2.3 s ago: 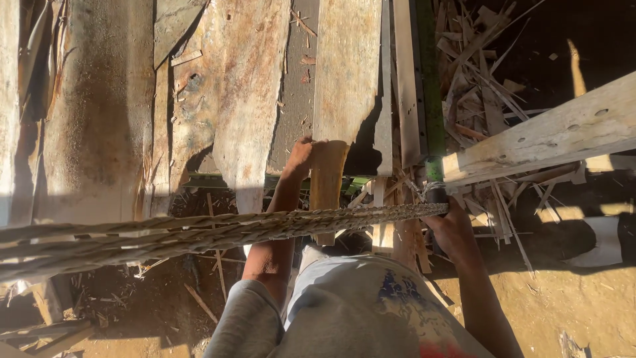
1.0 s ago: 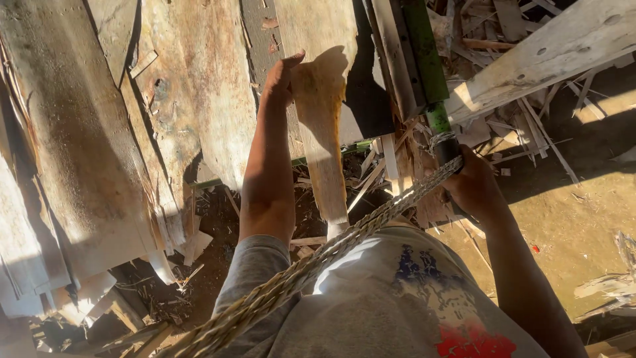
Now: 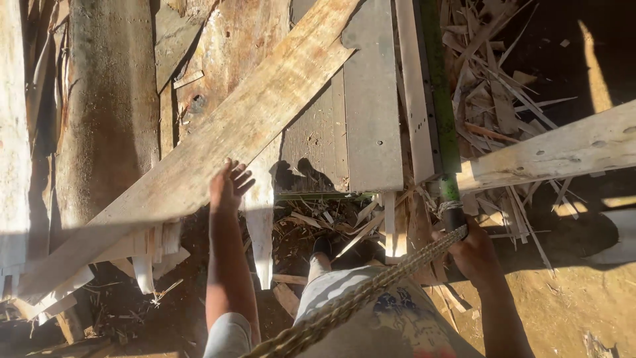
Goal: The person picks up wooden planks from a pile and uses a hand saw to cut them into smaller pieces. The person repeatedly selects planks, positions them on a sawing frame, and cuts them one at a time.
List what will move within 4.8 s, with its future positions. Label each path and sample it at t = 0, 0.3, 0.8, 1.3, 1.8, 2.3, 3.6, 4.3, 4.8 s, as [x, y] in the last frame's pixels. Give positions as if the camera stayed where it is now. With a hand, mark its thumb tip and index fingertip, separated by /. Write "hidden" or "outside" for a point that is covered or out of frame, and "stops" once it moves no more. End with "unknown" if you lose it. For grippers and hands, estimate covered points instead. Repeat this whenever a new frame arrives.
long veneer plank with a notched end: [219, 144] [223, 144] [217, 145] [210, 144] [204, 158] [212, 149] outside outside outside
green cutting lever with blade and black handle: [440, 99] [444, 84] [444, 78] [446, 77] [448, 76] [434, 70] hidden hidden hidden
left hand: [227, 161]/[239, 162] [254, 146]/[266, 144] [253, 149]/[264, 150] [227, 148]/[237, 147] [210, 195]/[220, 199] [185, 209]/[182, 209] outside [49, 346]/[52, 344] [155, 240]/[152, 234]
right hand: [436, 233]/[446, 227] [440, 231]/[450, 226] [442, 223]/[453, 210] [455, 224]/[464, 208] [456, 225]/[480, 217] [454, 228]/[479, 222] [196, 237]/[196, 230] [173, 287]/[167, 277] [257, 232]/[258, 221]

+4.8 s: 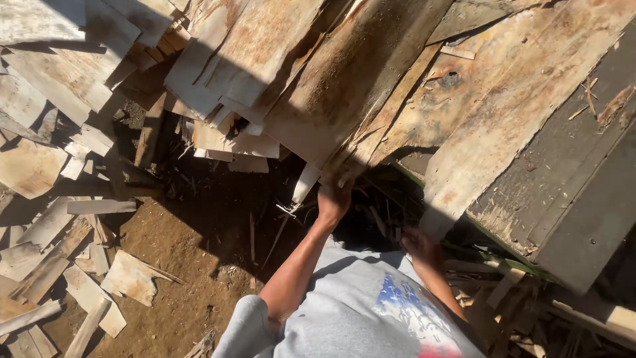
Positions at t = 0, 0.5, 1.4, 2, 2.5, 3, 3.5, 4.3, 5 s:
reddish speckled veneer plank with a tapered tail: [532, 99] [518, 134] [543, 180] [600, 211] [581, 203] [564, 197] [564, 206] [582, 196] [560, 208]
left hand: [351, 180]/[345, 171] [370, 200]/[371, 187] [461, 234]/[463, 221] [503, 270]/[499, 264] [488, 257]/[498, 236] [486, 238]/[496, 218] [495, 244]/[502, 222] [504, 246]/[512, 219] [495, 244]/[508, 221]
right hand: [404, 240]/[407, 230] [428, 253]/[450, 250] [461, 319]/[468, 308] [493, 351]/[505, 342] outside outside outside outside outside

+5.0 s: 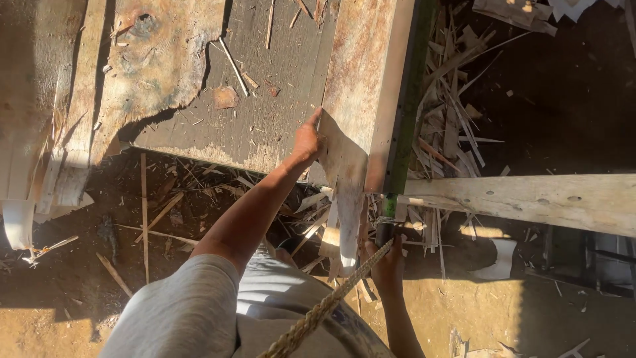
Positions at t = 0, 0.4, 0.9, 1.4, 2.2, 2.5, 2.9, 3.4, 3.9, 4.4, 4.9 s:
reddish speckled veneer plank with a tapered tail: [358, 65] [351, 74] [346, 80] [355, 78] [300, 102] [291, 97] [295, 84] [291, 68] [280, 40] [171, 52] [197, 54]
green cutting lever with blade and black handle: [409, 104] [416, 104] [401, 109] [428, 108] [455, 131] [455, 131] [455, 131] [455, 131] [455, 131] [461, 128] [467, 118]
thin veneer offcut strip: hidden hidden hidden hidden [344, 109] [348, 116] [346, 106] [353, 235] hidden hidden hidden
left hand: [318, 138]/[319, 107] [312, 135]/[313, 102] [321, 137]/[313, 107] [329, 79]/[332, 79] [291, 113]/[286, 92] [286, 114]/[278, 99] [282, 121]/[277, 109] [277, 92]/[286, 102] [270, 54]/[264, 57] [272, 96]/[258, 93] [310, 104]/[303, 108]
right hand: [372, 244]/[394, 232] [379, 250]/[388, 242] [369, 245]/[380, 234] [381, 248]/[392, 235] [338, 195]/[336, 200] [353, 189]/[349, 189] [357, 212]/[358, 199] [383, 343]/[381, 340] [383, 286]/[378, 276] [405, 255]/[419, 241] [411, 257]/[427, 242]

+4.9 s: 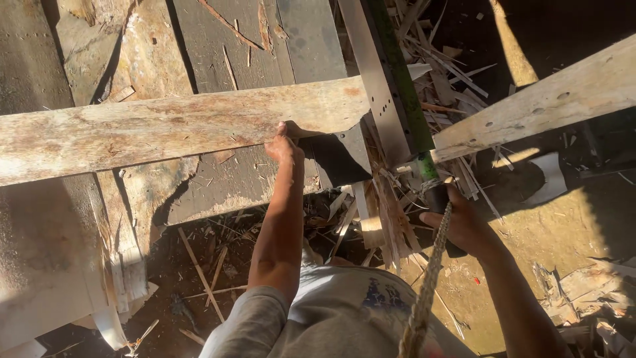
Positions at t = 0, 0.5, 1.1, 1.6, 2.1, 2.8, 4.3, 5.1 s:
reddish speckled veneer plank with a tapered tail: [169, 127] [166, 140] [122, 196] [57, 238] outside outside stops
wide dark-stained veneer sheet: [28, 85] [28, 85] [28, 85] [28, 85] [28, 85] [28, 85] outside outside
green cutting lever with blade and black handle: [399, 80] [366, 89] [335, 32] hidden hidden hidden hidden hidden
left hand: [282, 123]/[278, 129] [277, 119]/[275, 127] [249, 188]/[252, 196] [253, 232]/[241, 220] outside [217, 245]/[214, 234] [46, 332]/[54, 322] [14, 321]/outside
right hand: [423, 217]/[432, 198] [392, 209]/[395, 200] [415, 189]/[399, 183] [343, 193]/[334, 180] outside [246, 226]/[242, 226] [75, 271]/[86, 255] [127, 242]/[133, 239]

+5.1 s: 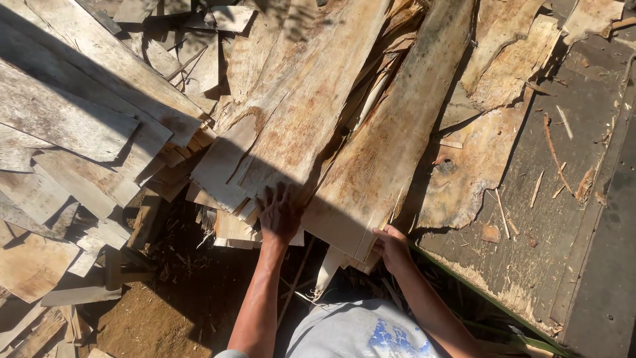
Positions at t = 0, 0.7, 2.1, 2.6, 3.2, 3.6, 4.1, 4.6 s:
golden veneer plank with a wavy edge: [313, 99] [337, 66] [472, 142] [529, 231] [617, 297] [612, 251] outside outside
wide dark-stained veneer sheet: [393, 134] outside stops
left hand: [303, 207]/[290, 184] [312, 178]/[309, 175] [423, 253]/[426, 239] [460, 251]/[438, 231] [540, 294]/[556, 267] [511, 249]/[503, 239] [524, 291]/[517, 268] outside/[542, 347]
right hand: [375, 229]/[374, 230] [368, 216]/[358, 213] [467, 286]/[473, 262] outside/[494, 351] outside outside outside outside

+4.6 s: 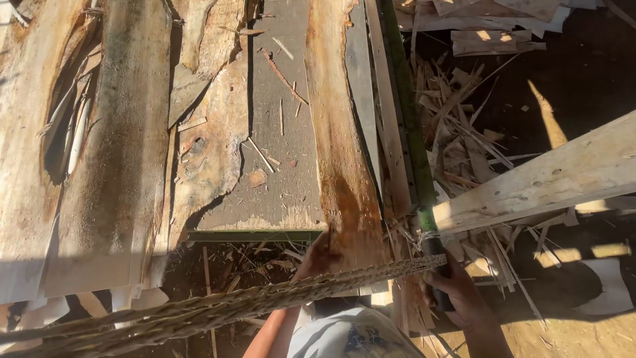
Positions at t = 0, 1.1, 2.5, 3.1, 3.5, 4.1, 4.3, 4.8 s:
golden veneer plank with a wavy edge: [338, 134] [356, 137] [367, 142] [343, 142] [325, 118] [328, 81] [333, 127] [330, 134]
green cutting lever with blade and black handle: [409, 114] [410, 117] [415, 148] [401, 156] [400, 142] [403, 130] [402, 131] [409, 134]
left hand: [334, 267]/[336, 231] [362, 253]/[358, 220] [354, 207]/[357, 185] [332, 212]/[330, 191] [350, 247]/[319, 214] [303, 206]/[304, 196] [310, 215]/[315, 210] [328, 223]/[316, 197]
right hand: [428, 276]/[426, 251] [435, 273]/[435, 246] [428, 281]/[443, 257] [407, 277]/[428, 261] [408, 268]/[428, 260] [414, 274]/[428, 255] stops

